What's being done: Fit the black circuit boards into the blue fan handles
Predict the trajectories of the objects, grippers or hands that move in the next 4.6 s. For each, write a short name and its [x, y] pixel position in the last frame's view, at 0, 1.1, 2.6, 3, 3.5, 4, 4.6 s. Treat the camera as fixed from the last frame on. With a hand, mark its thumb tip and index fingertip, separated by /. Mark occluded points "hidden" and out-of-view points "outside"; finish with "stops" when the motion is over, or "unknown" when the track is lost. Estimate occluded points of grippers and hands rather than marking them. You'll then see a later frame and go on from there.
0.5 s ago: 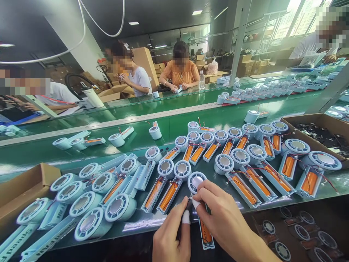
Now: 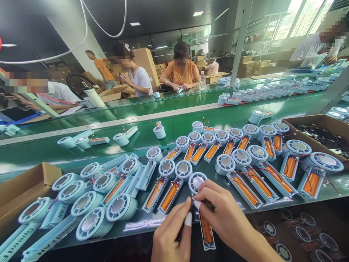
light blue handheld fan: [201, 205] [202, 205] [196, 205] [200, 207] [209, 203] [210, 201] [208, 206]
black circuit board: [185, 212] [216, 233] [211, 217] [215, 222] [219, 211] [227, 217] [223, 222]
right hand: [201, 200]/[196, 207] [203, 204]/[200, 202] [219, 220]/[220, 223] [202, 228]/[224, 248] [215, 209]/[220, 229] [230, 227]/[224, 202] [237, 235]/[226, 212]

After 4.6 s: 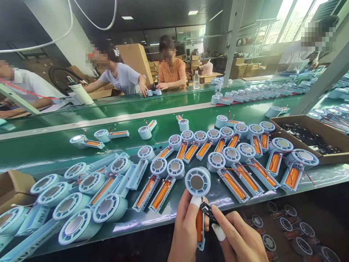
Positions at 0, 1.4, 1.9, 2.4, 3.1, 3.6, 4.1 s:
light blue handheld fan: [198, 202] [195, 175] [192, 175] stops
black circuit board: [213, 218] [197, 187] [192, 186] [186, 185] stops
light blue handheld fan: [226, 176] [226, 176] [226, 176] [226, 176] [226, 176] [221, 185] [216, 189]
black circuit board: hidden hidden hidden hidden [215, 197] [199, 194] hidden
right hand: [226, 229]/[215, 207] [196, 207]/[197, 175] [290, 127]/[293, 124] unknown

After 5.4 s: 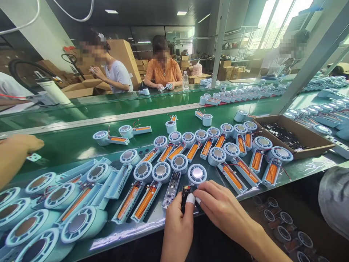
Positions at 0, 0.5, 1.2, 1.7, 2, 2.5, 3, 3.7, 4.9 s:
black circuit board: [186, 199] [187, 202] [189, 201] [184, 201] [183, 201] [184, 200] [187, 201] [186, 208] [181, 208]
left hand: [191, 194]/[195, 201] [187, 199]/[195, 199] [187, 204]/[196, 207] [184, 203]/[187, 193] [179, 207]/[187, 188] [181, 209]/[192, 198] [193, 203]/[198, 206] [186, 207]/[188, 196] [183, 207]/[182, 189]
right hand: [201, 196]/[194, 200] [202, 191]/[199, 198] [202, 195]/[194, 196] [221, 188]/[215, 183] [217, 197]/[204, 190] [205, 196]/[199, 200] [201, 205]/[194, 208] [202, 194]/[195, 200] [213, 200]/[199, 201]

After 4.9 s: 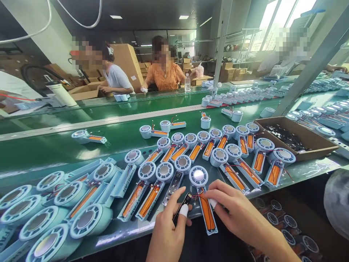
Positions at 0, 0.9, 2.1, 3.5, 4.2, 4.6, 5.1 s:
light blue handheld fan: [203, 196] [202, 197] [202, 197] [202, 197] [204, 197] [196, 197] hidden
black circuit board: [183, 207] [185, 202] [188, 204] [189, 202] [190, 202] [215, 223] [217, 209]
left hand: [185, 206]/[184, 189] [179, 213]/[195, 195] [188, 216]/[194, 198] [183, 214]/[193, 197] [190, 204]/[195, 192] [197, 200]/[195, 191] unknown
right hand: [215, 200]/[201, 200] [199, 192]/[193, 193] [202, 192]/[199, 202] [199, 193]/[196, 201] [200, 194]/[194, 195] [205, 198]/[200, 199] [201, 221]/[199, 209]

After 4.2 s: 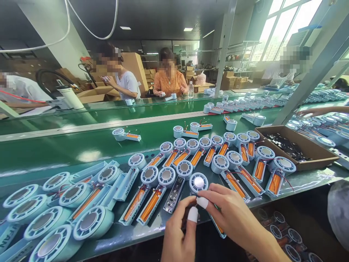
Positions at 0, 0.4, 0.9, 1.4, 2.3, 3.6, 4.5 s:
light blue handheld fan: [207, 202] [198, 202] hidden hidden [190, 197] hidden [201, 205]
black circuit board: [193, 207] [217, 230] [219, 215] [239, 244] [219, 208] [221, 221] [214, 217]
left hand: [193, 209]/[197, 197] [199, 206]/[197, 196] unknown
right hand: [202, 199]/[196, 201] [207, 204]/[202, 204] [204, 226]/[201, 213] [217, 207]/[216, 205] [219, 208]/[211, 197] [213, 197]/[218, 223] [219, 230]/[214, 203]

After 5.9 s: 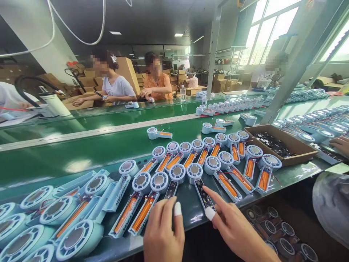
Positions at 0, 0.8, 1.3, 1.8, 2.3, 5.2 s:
light blue handheld fan: [173, 188] [177, 188] [178, 184] [176, 187] [177, 193] [197, 124]
black circuit board: [170, 198] [176, 200] [175, 197] [175, 201] [177, 206] hidden
light blue handheld fan: [201, 188] [201, 188] [201, 185] [200, 188] [199, 190] [204, 122]
left hand: [177, 207]/[178, 197] [179, 210]/[179, 194] [182, 200]/[178, 185] [180, 204]/[177, 190] [176, 208]/[177, 193] unknown
right hand: [210, 211]/[204, 188] [212, 209]/[202, 196] [203, 205]/[200, 187] [206, 207]/[199, 189] [206, 205]/[198, 188] [191, 123]/[191, 119]

